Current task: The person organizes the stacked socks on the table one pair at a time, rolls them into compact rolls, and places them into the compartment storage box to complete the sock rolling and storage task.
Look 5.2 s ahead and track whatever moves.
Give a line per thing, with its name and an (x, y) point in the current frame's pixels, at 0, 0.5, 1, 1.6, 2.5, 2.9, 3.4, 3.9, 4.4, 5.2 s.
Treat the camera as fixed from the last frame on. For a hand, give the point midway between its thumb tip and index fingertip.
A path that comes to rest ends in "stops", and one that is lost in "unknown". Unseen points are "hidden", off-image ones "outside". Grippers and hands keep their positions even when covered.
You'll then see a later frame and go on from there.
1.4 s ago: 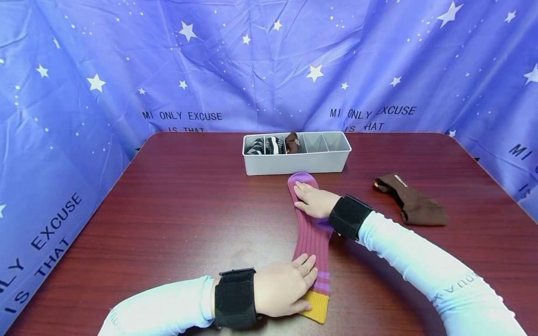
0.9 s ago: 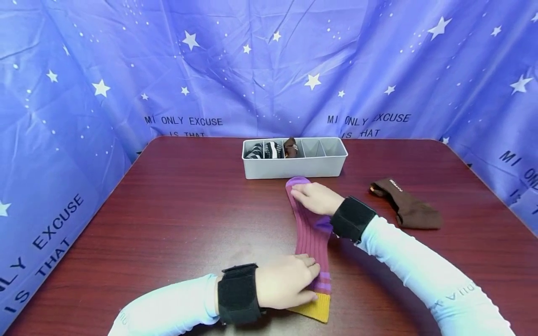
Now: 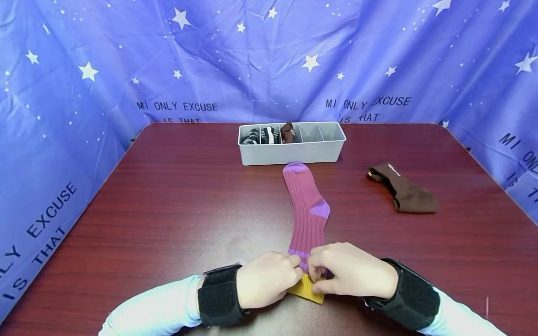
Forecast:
left hand: (296, 284) (299, 272) (298, 270) (300, 266) (300, 273) (299, 264) (299, 266) (296, 258) (298, 260) (301, 261)
right hand: (322, 286) (326, 294) (329, 286) (328, 284) (327, 281) (324, 278) (325, 266) (321, 276) (321, 265) (322, 274)

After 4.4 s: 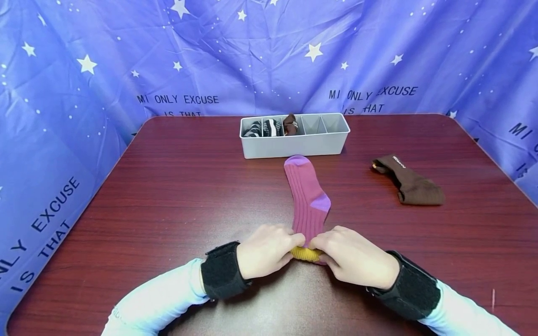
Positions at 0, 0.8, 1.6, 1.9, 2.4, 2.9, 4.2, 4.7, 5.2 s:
pink socks with purple toes and yellow cuffs: (309, 210) (306, 214) (303, 216) (302, 215) (301, 217) (296, 220) (293, 222) (292, 227) (293, 228)

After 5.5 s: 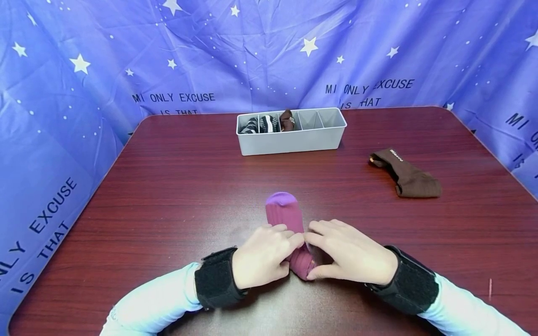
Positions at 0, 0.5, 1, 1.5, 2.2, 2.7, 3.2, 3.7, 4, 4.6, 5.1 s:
pink socks with purple toes and yellow cuffs: (293, 228) (296, 236) (297, 242) (297, 240) (297, 231) (295, 236) (295, 235) (294, 232) (294, 229) (293, 227) (291, 222)
left hand: (300, 256) (296, 248) (297, 248) (298, 240) (290, 250) (294, 245) (297, 239) (296, 234) (294, 230) (293, 231) (292, 223)
right hand: (311, 263) (313, 264) (314, 264) (310, 259) (308, 248) (307, 240) (308, 244) (307, 236) (308, 238) (305, 233) (303, 221)

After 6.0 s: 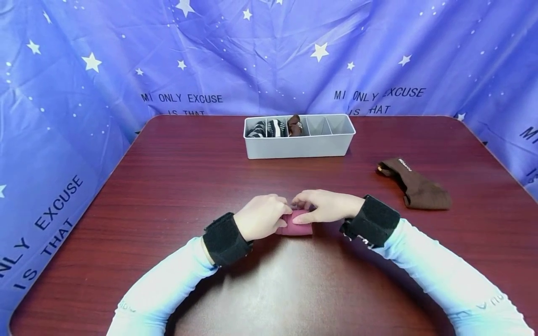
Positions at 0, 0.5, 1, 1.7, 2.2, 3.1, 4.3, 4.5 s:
pink socks with purple toes and yellow cuffs: (294, 225) (289, 220) (289, 215) (322, 121) (316, 123) (313, 126) (319, 129) (319, 129)
brown socks with orange accents: (416, 186) (416, 186) (416, 186) (416, 186) (416, 186) (416, 186) (385, 183) (358, 198)
left hand: (294, 222) (295, 213) (257, 135) (256, 134) (256, 133) (255, 134) (291, 170) (308, 197)
right hand: (302, 216) (297, 219) (305, 205) (335, 122) (331, 124) (326, 131) (369, 198) (341, 213)

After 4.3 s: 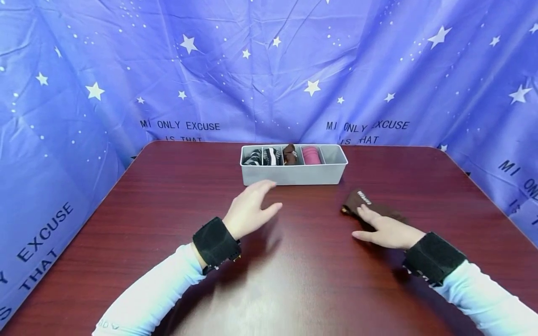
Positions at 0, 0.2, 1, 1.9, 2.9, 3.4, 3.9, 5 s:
brown socks with orange accents: (376, 209) (351, 224) (320, 254) (327, 254) (299, 248) (306, 244) (317, 244) (300, 251)
left hand: (285, 195) (303, 222) (301, 223) (283, 244) (297, 202) (295, 227) (302, 264) (294, 284)
right hand: (362, 223) (335, 238) (317, 292) (355, 244) (329, 270) (324, 289) (330, 273) (321, 284)

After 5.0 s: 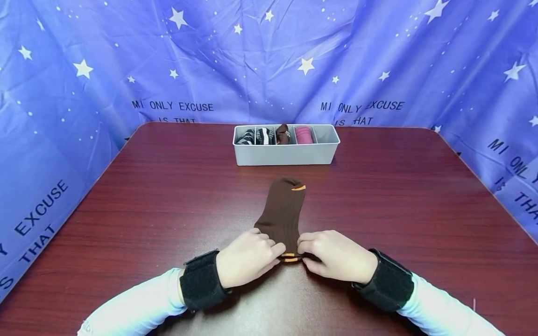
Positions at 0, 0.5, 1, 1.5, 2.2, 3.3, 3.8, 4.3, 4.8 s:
left hand: (284, 259) (279, 254) (281, 259) (276, 254) (278, 256) (284, 256) (276, 247) (277, 249) (285, 253)
right hand: (309, 259) (307, 252) (309, 246) (304, 258) (301, 243) (306, 246) (302, 243) (300, 253) (299, 246)

